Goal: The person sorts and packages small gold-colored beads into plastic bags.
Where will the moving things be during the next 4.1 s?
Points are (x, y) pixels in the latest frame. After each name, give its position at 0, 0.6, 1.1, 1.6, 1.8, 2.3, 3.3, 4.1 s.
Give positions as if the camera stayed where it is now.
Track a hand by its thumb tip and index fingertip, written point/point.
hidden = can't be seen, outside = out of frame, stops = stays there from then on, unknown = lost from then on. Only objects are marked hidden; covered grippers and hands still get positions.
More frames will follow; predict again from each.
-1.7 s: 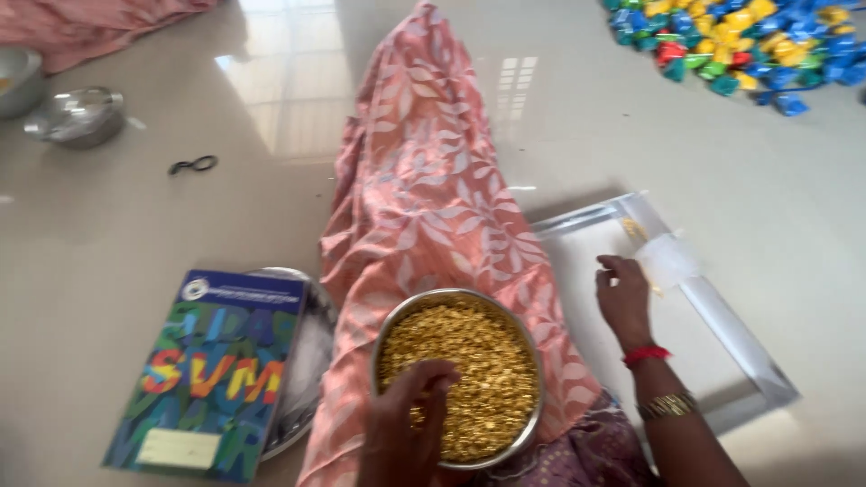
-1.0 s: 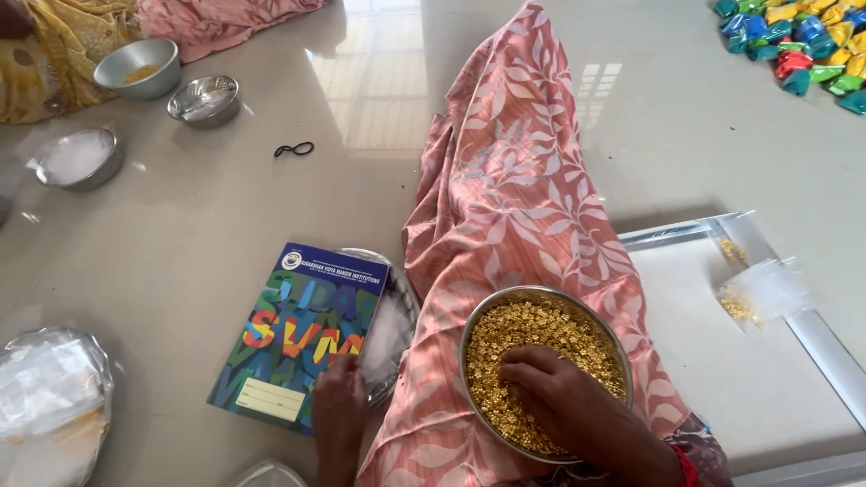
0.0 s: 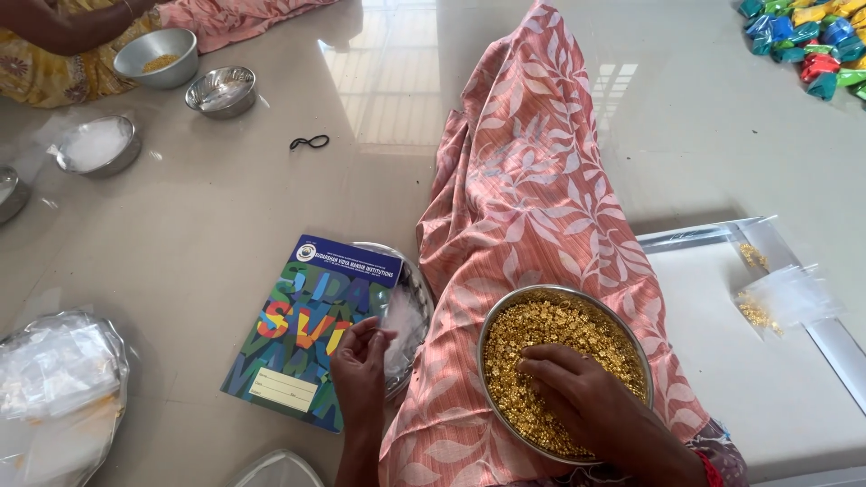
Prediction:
small clear plastic bag: (399, 321) (519, 341) (512, 333) (511, 343) (510, 344) (513, 348) (534, 354) (546, 363)
left hand: (379, 332)/(377, 322) (476, 368)/(483, 346) (485, 347)/(480, 324) (490, 354)/(491, 346) (494, 358)/(497, 351) (496, 360)/(493, 342) (514, 348)/(523, 329) (525, 366)/(531, 348)
right hand: (541, 399)/(523, 366) (543, 341)/(527, 308) (544, 351)/(547, 322) (544, 357)/(543, 329) (547, 356)/(543, 335) (545, 354)/(545, 326) (559, 364)/(545, 329) (567, 367)/(550, 342)

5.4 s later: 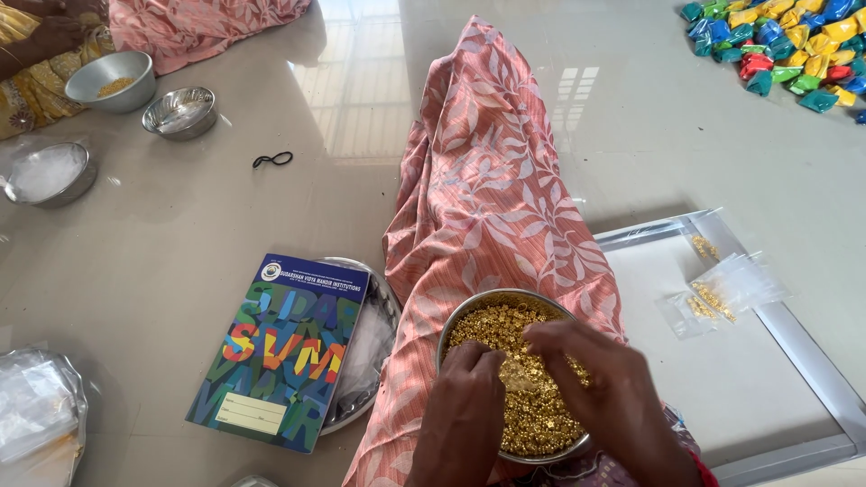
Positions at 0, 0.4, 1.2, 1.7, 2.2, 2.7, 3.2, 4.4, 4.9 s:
right hand: (543, 357)/(532, 333) (537, 388)/(515, 362) (535, 367)/(523, 335) (526, 374)/(510, 337) (528, 370)/(515, 336) (527, 395)/(503, 368) (531, 365)/(522, 347) (552, 352)/(536, 330) (536, 384)/(519, 351)

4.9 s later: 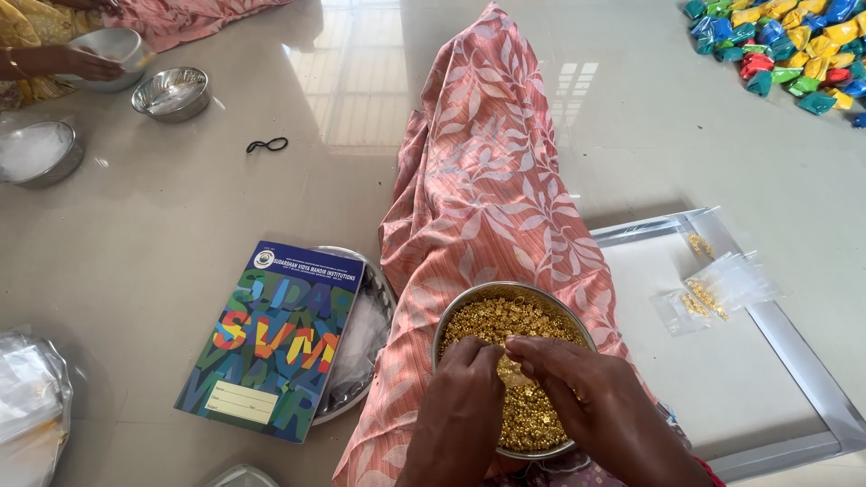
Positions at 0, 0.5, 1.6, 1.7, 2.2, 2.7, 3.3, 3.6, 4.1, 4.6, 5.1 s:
small clear plastic bag: (511, 371) (509, 367) (719, 283) (719, 281) (722, 286) hidden hidden hidden hidden hidden hidden
small clear bag with gold beads: (681, 311) (681, 311) (681, 311) (681, 311) (687, 302) (695, 290) (695, 289) (696, 290) hidden hidden hidden
left hand: (496, 379)/(499, 351) (496, 376)/(501, 352) (513, 357)/(515, 336) (514, 359)/(516, 337) (512, 361)/(516, 340) (510, 362)/(516, 340) (510, 363)/(514, 342) (509, 364)/(513, 343) (511, 363)/(518, 344) (422, 341)/(428, 320) (357, 367)/(351, 355)
right hand: (534, 376)/(518, 342) (533, 387)/(511, 352) (729, 290)/(722, 281) (708, 301)/(702, 300) (682, 330)/(676, 318) (703, 296)/(711, 283) (721, 287)/(714, 276) (669, 320)/(662, 304) (686, 316)/(681, 299) (544, 349)/(526, 324) (489, 395)/(470, 363)

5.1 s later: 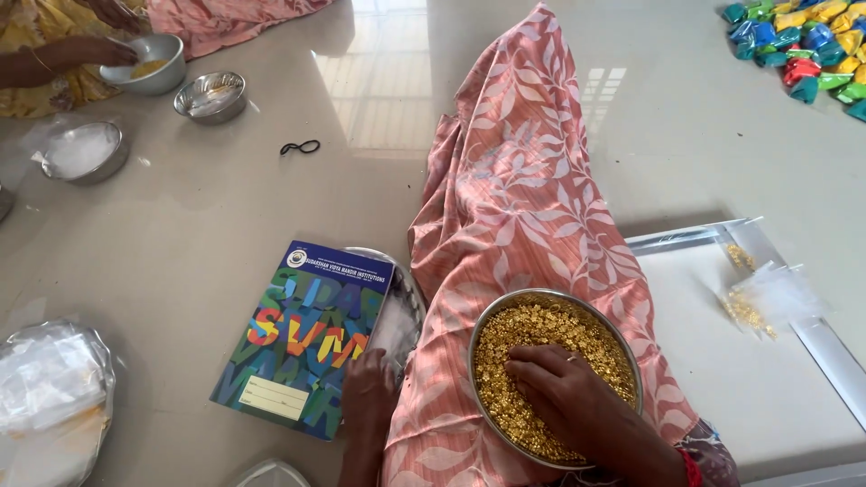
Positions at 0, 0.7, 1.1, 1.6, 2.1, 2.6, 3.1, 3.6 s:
small clear plastic bag: hidden (395, 327) (392, 326) (505, 353) (521, 357) (517, 357) (507, 357) (509, 348)
left hand: (387, 367)/(381, 354) (382, 354)/(382, 346) (377, 334)/(375, 323) (460, 362)/(468, 344) (494, 353)/(500, 334) (509, 362)/(504, 343) (501, 366)/(499, 357) (498, 367)/(500, 349)
right hand: (525, 401)/(506, 368) (528, 403)/(508, 368) (534, 384)/(522, 357) (527, 359)/(505, 313) (544, 354)/(544, 331) (530, 374)/(542, 346) (528, 397)/(521, 372) (541, 395)/(518, 362)

